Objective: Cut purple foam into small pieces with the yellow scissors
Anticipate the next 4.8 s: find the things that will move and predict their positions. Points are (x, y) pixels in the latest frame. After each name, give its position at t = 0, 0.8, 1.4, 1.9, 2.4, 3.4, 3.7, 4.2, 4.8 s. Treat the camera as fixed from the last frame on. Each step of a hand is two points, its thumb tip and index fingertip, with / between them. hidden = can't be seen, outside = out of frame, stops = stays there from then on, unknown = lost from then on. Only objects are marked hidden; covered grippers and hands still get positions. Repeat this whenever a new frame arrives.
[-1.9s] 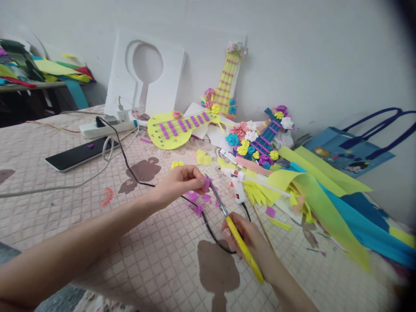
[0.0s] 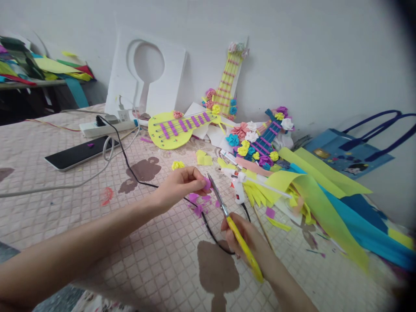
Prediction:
yellow-handled scissors: (228, 218) (231, 222) (231, 219) (241, 209) (238, 213) (223, 217) stops
small purple foam piece: (207, 184) (206, 188) (207, 188) (220, 210) (213, 199) (206, 180) stops
left hand: (210, 183)/(203, 187) (208, 188)/(200, 189) (210, 186)/(203, 189) (224, 210)/(216, 214) (218, 196)/(210, 199) (208, 180)/(202, 185) stops
right hand: (217, 230)/(228, 235) (225, 234)/(234, 237) (220, 231)/(230, 234) (221, 218)/(228, 214) (229, 215)/(223, 220) (212, 225)/(219, 232) stops

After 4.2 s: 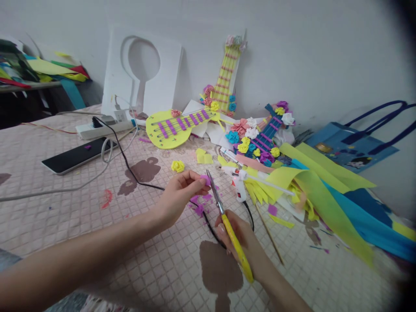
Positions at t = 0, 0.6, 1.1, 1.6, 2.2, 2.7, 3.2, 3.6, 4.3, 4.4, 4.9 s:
yellow-handled scissors: (224, 216) (224, 216) (231, 212) (233, 209) (235, 207) (235, 207) (231, 208) (235, 205) (251, 200) (248, 202) (246, 203)
small purple foam piece: (206, 180) (206, 181) (189, 175) (186, 174) hidden hidden hidden hidden hidden hidden hidden
thin purple foam scrap: hidden hidden hidden hidden hidden hidden (213, 211) (215, 217) (209, 197) hidden hidden
left hand: (209, 180)/(203, 185) (208, 181)/(203, 185) (188, 178)/(185, 179) (184, 177)/(186, 175) (184, 192)/(185, 190) (183, 190)/(182, 191) (213, 217)/(210, 209) (216, 218)/(213, 211) (210, 193)/(211, 188) (211, 191)/(215, 182) (204, 193)/(205, 195)
right hand: (214, 224)/(220, 231) (213, 225)/(220, 233) (219, 222)/(229, 225) (219, 222)/(230, 224) (222, 221)/(231, 221) (221, 219)/(231, 222) (215, 222)/(225, 216) (219, 219)/(227, 214) (232, 209)/(238, 208) (230, 210)/(236, 209) (228, 212)/(235, 210)

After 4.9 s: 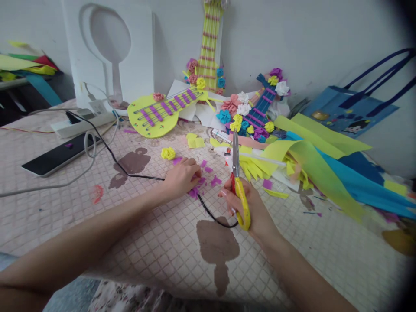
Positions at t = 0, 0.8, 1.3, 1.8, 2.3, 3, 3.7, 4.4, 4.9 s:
purple foam square: hidden (216, 191) (214, 200) stops
left hand: (197, 177)/(198, 178) (211, 186)/(211, 186) (193, 169)/(194, 169) (207, 169)/(207, 173) (212, 185)/(211, 186) (198, 174)/(198, 173) (185, 179)/(187, 183) (187, 179)/(188, 180) (192, 173)/(194, 177)

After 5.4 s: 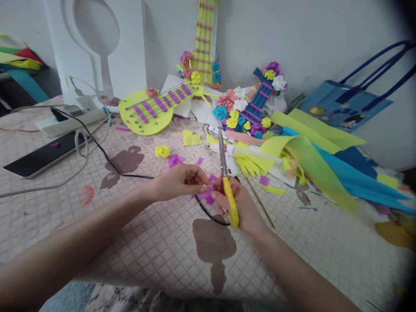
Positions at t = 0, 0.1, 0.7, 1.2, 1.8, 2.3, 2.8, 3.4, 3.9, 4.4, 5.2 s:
yellow-handled scissors: (226, 179) (227, 179) (235, 178) (234, 178) (231, 181) (232, 182) (231, 184) (234, 183) stops
folded purple foam piece: (207, 191) (209, 191) (215, 190) (215, 190) (213, 192) (213, 194) (212, 194) (213, 194) (215, 196) (214, 197) (215, 193)
left hand: (208, 191)/(207, 187) (208, 187)/(207, 185) (208, 190)/(211, 194) (214, 192)/(210, 192) (216, 197)/(211, 186) (215, 199)/(210, 186) (214, 199)/(209, 185) (217, 204)/(212, 190) (217, 196)/(210, 197) (217, 196)/(208, 197) (220, 198)/(212, 199)
right hand: (208, 194)/(218, 187) (210, 193)/(219, 187) (217, 192)/(224, 187) (218, 192)/(223, 186) (213, 196)/(221, 187) (212, 195)/(221, 187) (211, 196)/(222, 188) (213, 193)/(224, 185) stops

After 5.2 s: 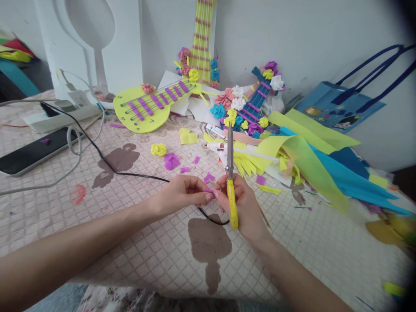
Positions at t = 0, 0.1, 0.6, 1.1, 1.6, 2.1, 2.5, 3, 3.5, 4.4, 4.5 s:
yellow-handled scissors: (230, 181) (230, 181) (227, 182) (226, 180) (213, 190) (209, 194) (211, 193) (211, 193) (210, 192) (232, 182) (231, 182)
folded purple foam piece: (211, 192) (209, 193) (208, 196) (209, 187) (191, 154) (183, 145) (189, 154) (192, 156) (191, 157) (213, 189) (213, 189)
left hand: (215, 197)/(207, 198) (215, 198)/(207, 200) (216, 207)/(207, 204) (210, 186)/(203, 191) (189, 151)/(185, 159) (180, 144)/(178, 152) (187, 150)/(183, 158) (188, 154)/(184, 161) (189, 154)/(184, 161) (213, 191)/(208, 193) (214, 192)/(207, 194)
right hand: (210, 191)/(220, 185) (210, 192)/(220, 186) (210, 191)/(219, 186) (207, 192)/(218, 186) (201, 202)/(205, 202) (199, 205)/(203, 205) (197, 206)/(202, 204) (199, 203)/(204, 205) (200, 205)/(203, 206) (210, 193)/(221, 189) (209, 193)/(220, 187)

